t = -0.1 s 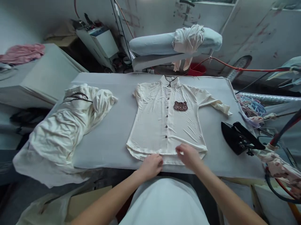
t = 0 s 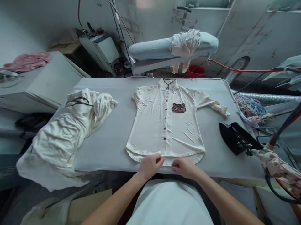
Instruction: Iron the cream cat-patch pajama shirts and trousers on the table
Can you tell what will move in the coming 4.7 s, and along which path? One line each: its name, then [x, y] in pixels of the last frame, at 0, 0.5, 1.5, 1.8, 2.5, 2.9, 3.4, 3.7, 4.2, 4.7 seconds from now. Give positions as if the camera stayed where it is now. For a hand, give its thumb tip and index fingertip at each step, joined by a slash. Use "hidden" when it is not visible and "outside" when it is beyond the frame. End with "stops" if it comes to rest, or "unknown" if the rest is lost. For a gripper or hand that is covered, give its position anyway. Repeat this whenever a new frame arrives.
cream cat-patch pajama shirt: [166, 122] [167, 121] [167, 119] [166, 120] [157, 127] [161, 124] [163, 126] [160, 135] [156, 152] [157, 149]
black steam iron: [238, 139] [237, 137] [190, 157] [153, 163] [166, 109] [179, 153] [236, 133] stops
left hand: [165, 157]/[163, 160] [162, 152]/[162, 149] [126, 152]/[124, 148] [122, 150]/[124, 152] [137, 102]/[135, 103] [126, 113]/[123, 111] [127, 131]/[125, 137] unknown
right hand: [171, 160]/[172, 163] [229, 128]/[229, 128] [174, 157]/[182, 158] [133, 160]/[139, 161] [153, 99]/[156, 104] [168, 150]/[171, 151] [192, 134]/[193, 130] unknown

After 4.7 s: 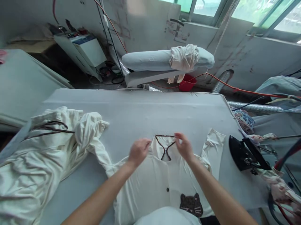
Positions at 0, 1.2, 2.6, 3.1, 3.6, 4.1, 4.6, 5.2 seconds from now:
cream cat-patch pajama shirt: [167, 184] [167, 191] [164, 185] [174, 187] [174, 186] [159, 193] [166, 185] [158, 191]
black steam iron: [247, 154] [247, 154] [247, 154] [247, 154] [212, 173] [184, 185] [172, 151] [162, 163]
left hand: [149, 146]/[150, 144] [142, 160]/[146, 156] [144, 150]/[140, 152] [184, 144]/[182, 154] [182, 145]/[179, 143] [181, 145]/[182, 142] [153, 144]/[152, 145] [143, 150]/[141, 150]
right hand: [174, 139]/[173, 136] [189, 156]/[186, 155] [150, 146]/[151, 155] [216, 155]/[216, 150] [208, 165]/[211, 168] [173, 174]/[177, 178] [163, 155]/[166, 152] [152, 158]/[157, 161]

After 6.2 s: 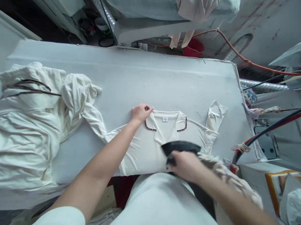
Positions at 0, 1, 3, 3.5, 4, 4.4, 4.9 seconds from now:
cream cat-patch pajama shirt: [158, 149] [172, 209] hidden hidden hidden hidden hidden
cream cat-patch pajama shirt: hidden hidden outside [36, 200] [114, 175] [122, 149] [105, 142]
black steam iron: [181, 155] hidden hidden hidden [242, 144] stops
left hand: [151, 107]/[149, 109] outside unknown
right hand: [168, 163]/[171, 161] [177, 215]/[173, 202] unknown

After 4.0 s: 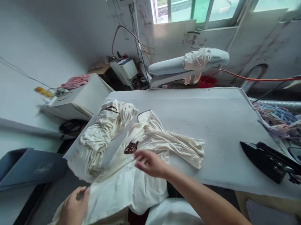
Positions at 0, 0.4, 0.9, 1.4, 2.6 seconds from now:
cream cat-patch pajama shirt: [136, 166] [144, 144] [137, 136] [136, 138] [159, 142]
black steam iron: [266, 161] [266, 161] [266, 161] [266, 161] [244, 154]
left hand: [89, 185]/[87, 188] [174, 142]/[173, 144] [155, 120]/[157, 125] [141, 108]/[141, 112] [158, 130]/[158, 132]
right hand: [139, 159]/[139, 156] [197, 156]/[197, 161] [204, 145]/[207, 149] [200, 121]/[201, 124] [228, 150]/[232, 150]

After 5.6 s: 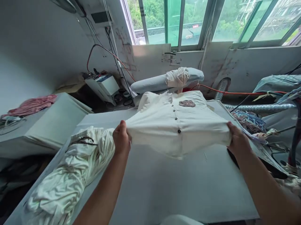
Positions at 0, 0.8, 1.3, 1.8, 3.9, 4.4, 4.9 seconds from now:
cream cat-patch pajama shirt: [176, 120] [176, 153] [176, 154] [176, 156] hidden [171, 156] [177, 206]
black steam iron: [259, 166] [259, 166] [257, 166] [209, 156] hidden [250, 156] [250, 156]
left hand: [124, 120]/[126, 130] [169, 189]/[167, 180] [179, 198]/[177, 190] [182, 198]/[183, 200] unknown
right hand: [226, 121]/[223, 123] [197, 198]/[192, 186] [245, 166]/[244, 163] [203, 153]/[213, 159] unknown

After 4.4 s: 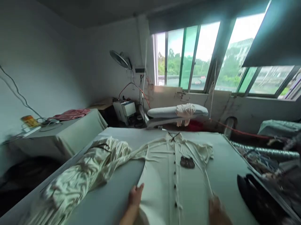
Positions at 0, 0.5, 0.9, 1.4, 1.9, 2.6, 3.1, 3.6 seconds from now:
cream cat-patch pajama shirt: [175, 178] outside [165, 218] [170, 206] [171, 207] [170, 224] [169, 222] [168, 211]
left hand: [141, 179]/[138, 189] outside [129, 177]/[131, 171] [157, 167]/[157, 167] [172, 166]/[168, 167] [158, 196]/[163, 192] [165, 188]/[166, 184] [159, 177]/[160, 177]

